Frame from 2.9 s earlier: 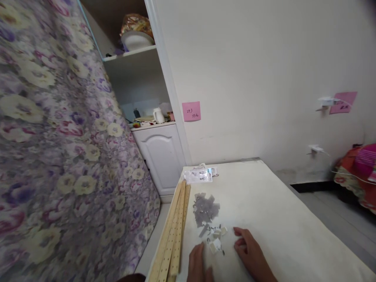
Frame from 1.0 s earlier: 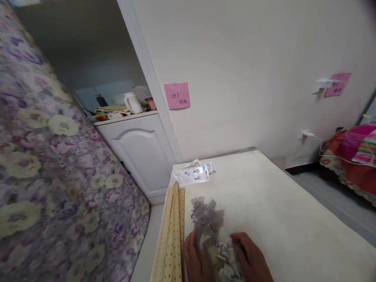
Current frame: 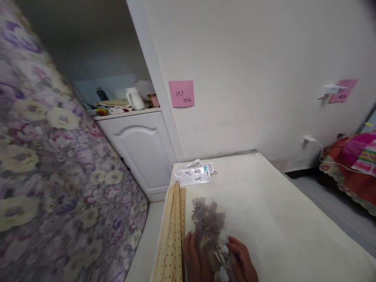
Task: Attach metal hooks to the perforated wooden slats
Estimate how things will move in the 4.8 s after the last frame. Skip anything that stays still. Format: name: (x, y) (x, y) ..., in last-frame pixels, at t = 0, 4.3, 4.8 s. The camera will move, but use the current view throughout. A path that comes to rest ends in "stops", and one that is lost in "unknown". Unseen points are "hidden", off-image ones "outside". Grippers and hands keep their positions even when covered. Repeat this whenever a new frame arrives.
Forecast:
bunch of white-backed metal hooks: (222, 262) outside outside

